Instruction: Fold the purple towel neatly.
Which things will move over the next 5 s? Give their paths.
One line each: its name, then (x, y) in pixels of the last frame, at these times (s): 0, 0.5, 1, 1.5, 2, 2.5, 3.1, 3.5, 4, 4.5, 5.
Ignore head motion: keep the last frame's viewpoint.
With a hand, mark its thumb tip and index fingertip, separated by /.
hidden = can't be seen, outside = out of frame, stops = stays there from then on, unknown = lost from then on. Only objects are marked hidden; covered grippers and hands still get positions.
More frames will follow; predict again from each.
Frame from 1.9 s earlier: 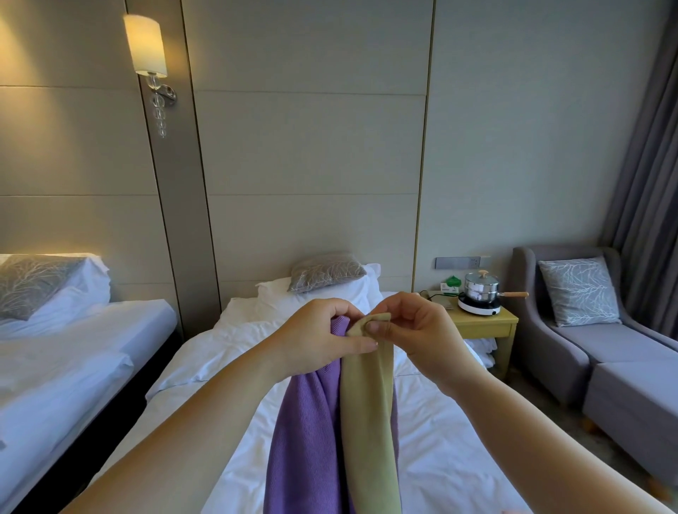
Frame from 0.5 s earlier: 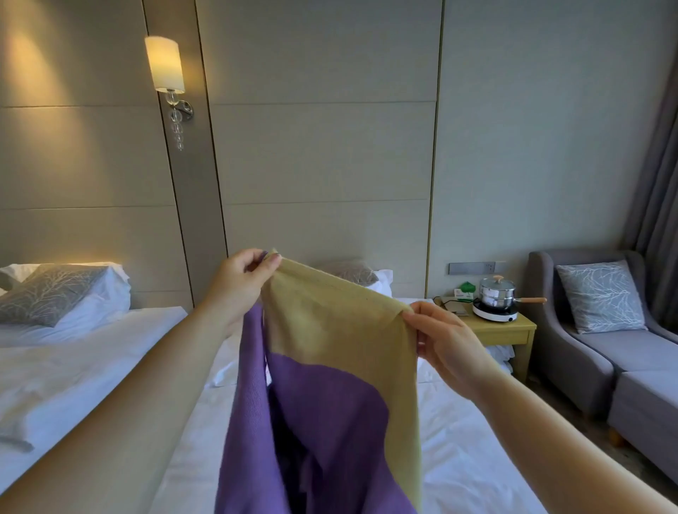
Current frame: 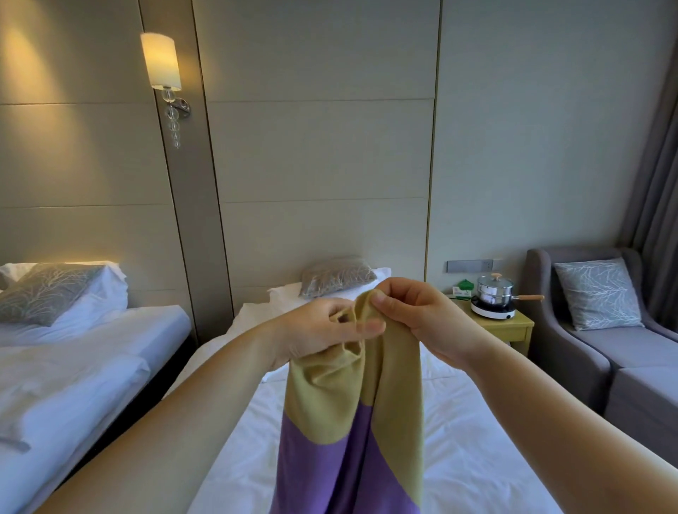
purple and yellow towel: (350, 419) (323, 387) (326, 425) (347, 442) (321, 388) (344, 458) (341, 423) (328, 407) (329, 404) (334, 398) (338, 398)
left hand: (388, 321)/(362, 332) (346, 225)/(348, 223) (320, 311)/(305, 287) (375, 310)/(348, 317) (302, 192)/(291, 197) (382, 372)/(377, 329) (348, 281)/(347, 287) (306, 274)/(310, 271) (299, 242)/(297, 245) (338, 241)/(335, 244) (341, 251)/(326, 256)
right hand: (370, 294)/(370, 312) (355, 359)/(346, 348) (368, 323)/(371, 339) (377, 337)/(371, 337) (381, 363)/(385, 370) (369, 359)/(382, 363) (396, 399)/(390, 403) (398, 338)/(416, 362) (446, 363)/(434, 368) (357, 384)/(371, 383) (404, 366)/(392, 364)

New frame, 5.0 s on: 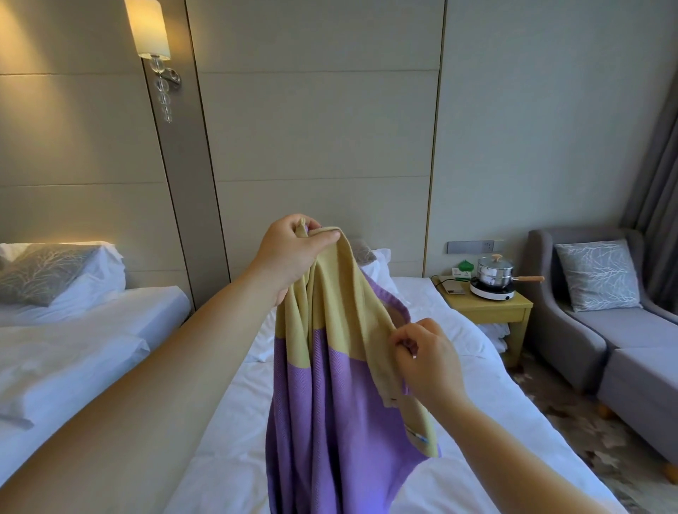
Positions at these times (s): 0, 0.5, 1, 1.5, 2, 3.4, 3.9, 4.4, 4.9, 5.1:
purple and yellow towel: (334, 382) (331, 381) (322, 373) (306, 383) (309, 394) (313, 389) (320, 398) (324, 355) (322, 444) (330, 437)
left hand: (337, 229)/(321, 234) (359, 225)/(332, 230) (320, 229)/(290, 237) (320, 230)/(297, 235) (310, 225)/(290, 232) (283, 243)/(263, 249) (247, 295)/(232, 304) (260, 242)/(240, 247) (294, 322)/(296, 315) (316, 319)/(321, 313)
right hand: (403, 348)/(390, 346) (354, 352)/(374, 345) (399, 343)/(396, 353) (335, 393)/(344, 396) (371, 382)/(357, 381) (401, 341)/(401, 350) (429, 279)/(420, 284) (439, 260)/(422, 247) (385, 353)/(357, 345) (358, 350)/(353, 347)

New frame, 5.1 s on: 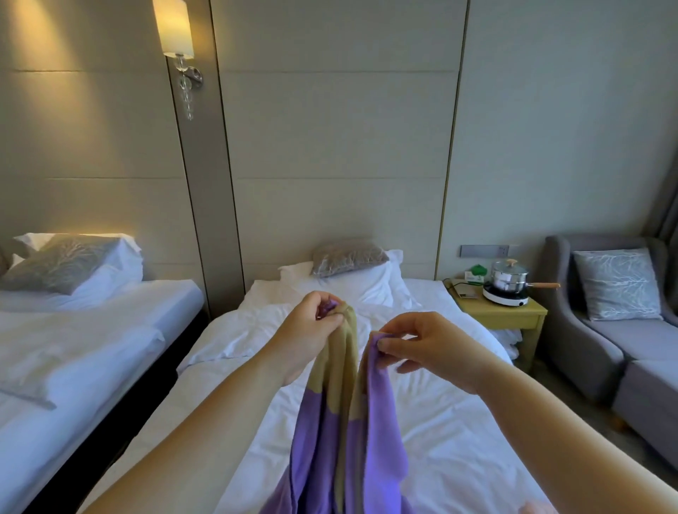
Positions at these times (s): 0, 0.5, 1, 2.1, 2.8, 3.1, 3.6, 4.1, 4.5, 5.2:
purple and yellow towel: (350, 429) (364, 434) (371, 464) (378, 501) (388, 495) (389, 491) (391, 491) (381, 488) (354, 405) (338, 343)
left hand: (338, 315)/(342, 309) (363, 327)/(377, 315) (372, 344)/(377, 338) (380, 378)/(399, 374) (372, 374)/(389, 372) (373, 373)/(385, 369) (410, 388)/(397, 364) (391, 383)/(392, 363) (349, 274)/(374, 259) (270, 189)/(286, 167)
right hand: (379, 346)/(374, 344) (383, 333)/(382, 330) (389, 346)/(389, 339) (391, 398)/(391, 382) (395, 385)/(397, 386) (391, 382)/(394, 379) (404, 379)/(405, 377) (407, 383)/(406, 380) (380, 358)/(378, 360) (391, 358)/(390, 351)

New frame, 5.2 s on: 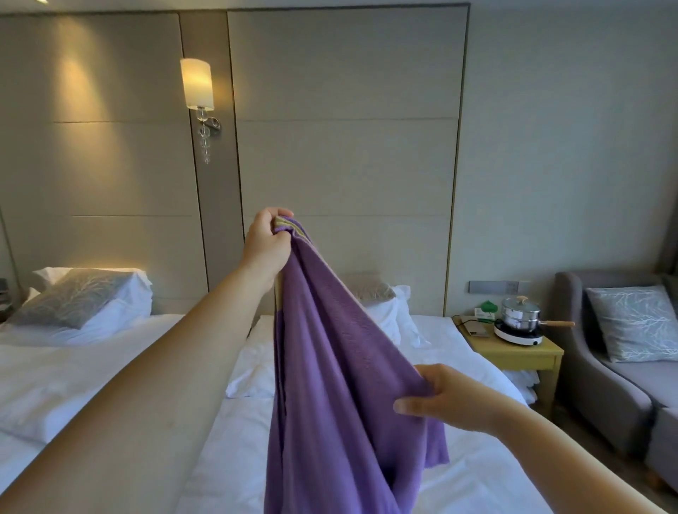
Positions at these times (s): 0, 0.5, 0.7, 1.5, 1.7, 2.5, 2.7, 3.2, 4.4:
purple and yellow towel: (339, 392) (341, 453) (345, 434) (368, 372) (373, 413) outside outside outside (348, 508)
left hand: (277, 236)/(292, 216) (228, 317)/(238, 294) (220, 326)/(223, 304) (218, 279)/(221, 258) (229, 310)/(235, 295) outside outside (305, 488)/(303, 487) outside
right hand: (394, 409)/(393, 401) (464, 417)/(479, 412) (478, 351)/(485, 353) (524, 264)/(510, 246) (523, 308)/(508, 304) outside outside (421, 497)/(428, 505) outside

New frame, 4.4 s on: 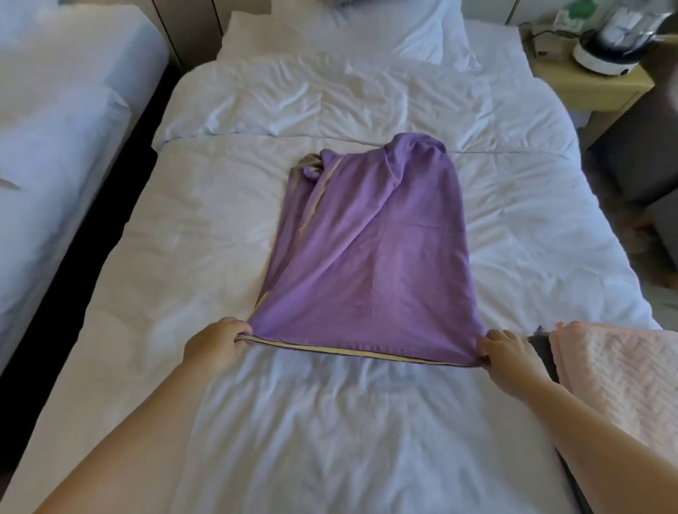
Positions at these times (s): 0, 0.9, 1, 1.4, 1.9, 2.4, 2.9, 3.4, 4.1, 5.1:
purple and yellow towel: (371, 260) (375, 411) (378, 433) (377, 455) (382, 448) (363, 416) (365, 344) (361, 310) (361, 304) (375, 309)
left hand: (246, 341)/(250, 334) outside outside outside outside (254, 359)/(255, 357) (305, 283)/(301, 276) (282, 216)/(280, 216) (306, 213)/(300, 218) (326, 235)/(317, 224)
right hand: (482, 359)/(479, 355) outside outside outside outside (362, 385)/(364, 378) (357, 254)/(365, 243) (356, 243)/(351, 238) (346, 230)/(341, 223) (435, 259)/(435, 245)

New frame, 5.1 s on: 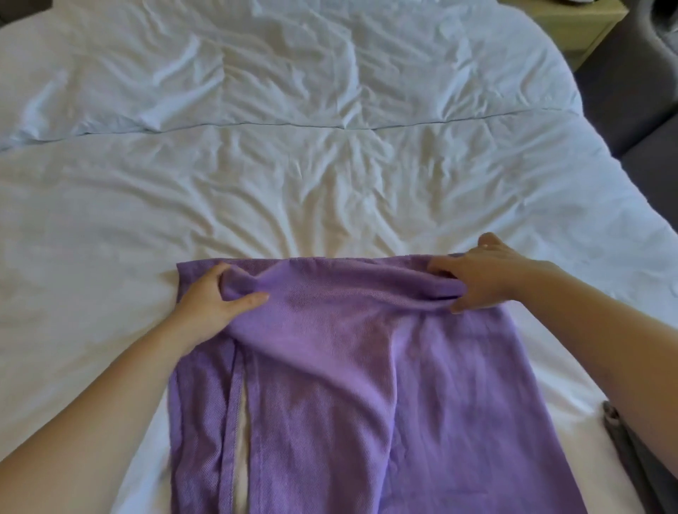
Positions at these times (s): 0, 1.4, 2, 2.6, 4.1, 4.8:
purple and yellow towel: (371, 408) (365, 387) (364, 396) (364, 374) (358, 360) (362, 405)
left hand: (265, 298)/(247, 281) (199, 267)/(200, 279) (184, 267)/(185, 272) (178, 259)/(179, 265) (196, 234)/(190, 235) (234, 386)/(219, 347)
right hand: (447, 304)/(443, 279) (452, 256)/(449, 242) (466, 265)/(453, 275) (471, 207)/(461, 198) (469, 203)/(463, 201) (433, 348)/(450, 318)

